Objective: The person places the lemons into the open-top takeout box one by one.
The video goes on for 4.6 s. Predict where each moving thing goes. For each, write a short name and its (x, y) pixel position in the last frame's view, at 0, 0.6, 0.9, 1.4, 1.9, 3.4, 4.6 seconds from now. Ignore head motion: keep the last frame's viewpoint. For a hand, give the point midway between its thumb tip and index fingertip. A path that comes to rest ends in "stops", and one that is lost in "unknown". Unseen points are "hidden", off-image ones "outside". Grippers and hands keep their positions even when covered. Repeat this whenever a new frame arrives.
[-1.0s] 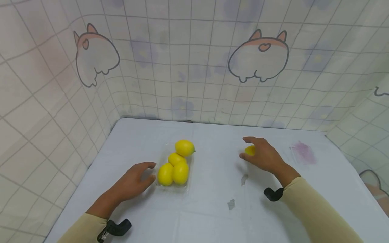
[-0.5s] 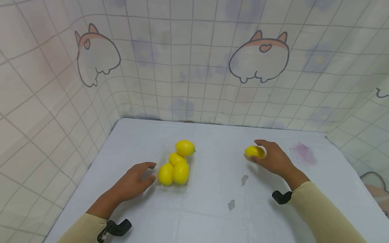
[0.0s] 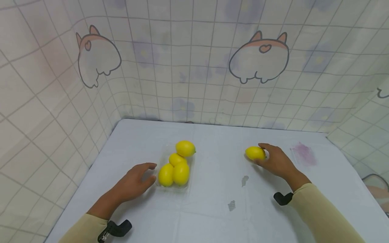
yellow lemon: (255, 154) (254, 154) (251, 152) (240, 149) (223, 145) (184, 149) hidden
right hand: (253, 152) (253, 154) (249, 152) (239, 149) (223, 145) (186, 148) unknown

